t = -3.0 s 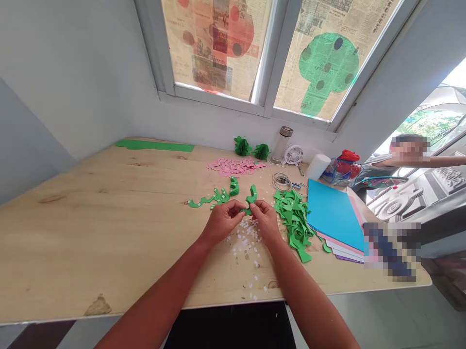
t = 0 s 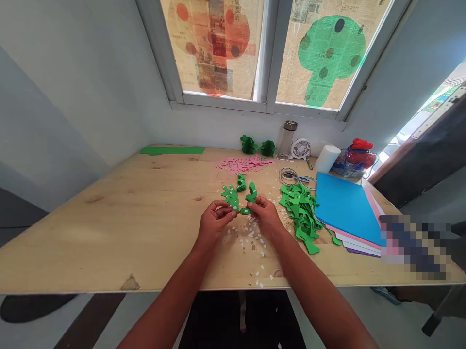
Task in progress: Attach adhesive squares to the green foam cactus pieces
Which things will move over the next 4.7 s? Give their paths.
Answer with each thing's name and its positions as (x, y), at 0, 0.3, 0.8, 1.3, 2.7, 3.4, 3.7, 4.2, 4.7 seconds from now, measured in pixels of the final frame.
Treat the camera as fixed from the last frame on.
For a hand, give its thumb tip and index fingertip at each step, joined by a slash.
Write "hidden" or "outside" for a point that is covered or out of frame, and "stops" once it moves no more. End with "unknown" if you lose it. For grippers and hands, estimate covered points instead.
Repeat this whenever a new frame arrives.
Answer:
single green foam cactus piece: (233, 201) (238, 197) (244, 198) (243, 201) hidden hidden hidden hidden hidden
left hand: (239, 213)/(228, 207) (245, 208)/(234, 202) (248, 210)/(241, 205) (244, 199)/(241, 202) (248, 198)/(248, 200) (248, 197)/(244, 196) (247, 198)/(245, 197) (245, 198)/(244, 197) (247, 201)/(247, 193)

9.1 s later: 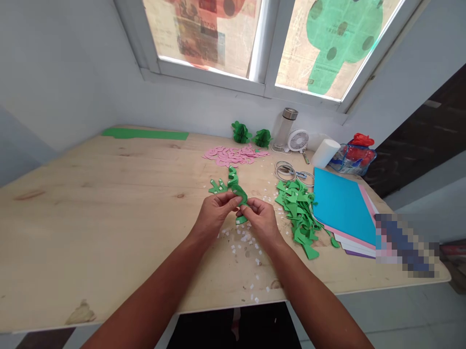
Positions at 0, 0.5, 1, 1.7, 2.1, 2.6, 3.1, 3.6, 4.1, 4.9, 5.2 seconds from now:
layered green foam cactus piece: (242, 202) (242, 199) (242, 199) (241, 209) (243, 215) (246, 212) (247, 206) (247, 206) (247, 211) stops
left hand: (245, 200)/(244, 202) (245, 201)/(243, 201) (245, 202)/(244, 200) (248, 204)/(245, 208) (250, 207)/(247, 212) (249, 206)/(246, 195) (247, 208)/(250, 191) (247, 208)/(250, 191) (248, 204)/(248, 191) (252, 212)/(252, 202) (251, 212)/(251, 204)
right hand: (239, 206)/(237, 208) (243, 207)/(237, 204) (243, 208)/(240, 211) (245, 205)/(242, 198) (245, 202)/(244, 202) (247, 199)/(247, 202) (249, 199)/(249, 201) (248, 199)/(249, 202) (250, 198)/(251, 200) (255, 197)/(255, 198) (255, 197)/(254, 198)

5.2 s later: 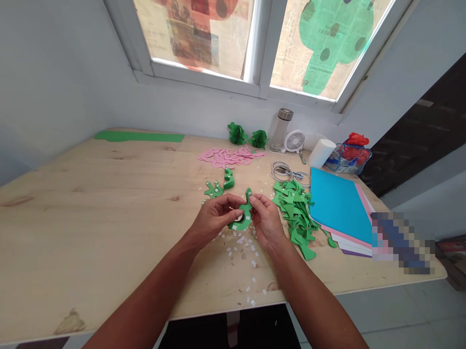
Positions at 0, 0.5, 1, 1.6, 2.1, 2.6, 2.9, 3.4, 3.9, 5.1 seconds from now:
layered green foam cactus piece: (245, 212) (244, 213) (244, 213) (237, 221) (234, 229) (234, 229) (234, 229) (234, 229) (237, 220) (241, 214)
left hand: (246, 214)/(246, 206) (246, 214)/(245, 207) (246, 214)/(245, 207) (237, 206)/(240, 195) (236, 213)/(235, 207) (234, 214)/(234, 208) (234, 213)/(235, 209) (235, 212)/(235, 208) (237, 204)/(235, 194) (238, 206)/(237, 208)
right hand: (249, 198)/(249, 199) (249, 197)/(249, 200) (248, 198)/(248, 200) (239, 205)/(239, 208) (233, 211)/(234, 215) (233, 213)/(234, 215) (233, 212)/(234, 215) (233, 211)/(233, 215) (238, 206)/(239, 209) (242, 204)/(242, 207)

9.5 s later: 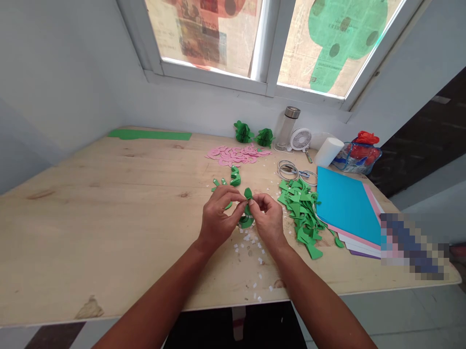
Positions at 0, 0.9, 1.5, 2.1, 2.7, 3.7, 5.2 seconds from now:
layered green foam cactus piece: (248, 208) (244, 210) (242, 211) (241, 213) (239, 218) (238, 224) (245, 211)
left hand: (245, 202)/(246, 204) (244, 197)/(241, 193) (243, 198)/(240, 195) (243, 198)/(238, 195) (236, 199)/(240, 191) (238, 206)/(239, 200) (247, 205)/(243, 201)
right hand: (249, 202)/(248, 203) (247, 202)/(247, 205) (245, 204)/(246, 205) (244, 205)/(243, 206) (242, 207)/(243, 208) (239, 210)/(240, 212) (247, 204)/(247, 205)

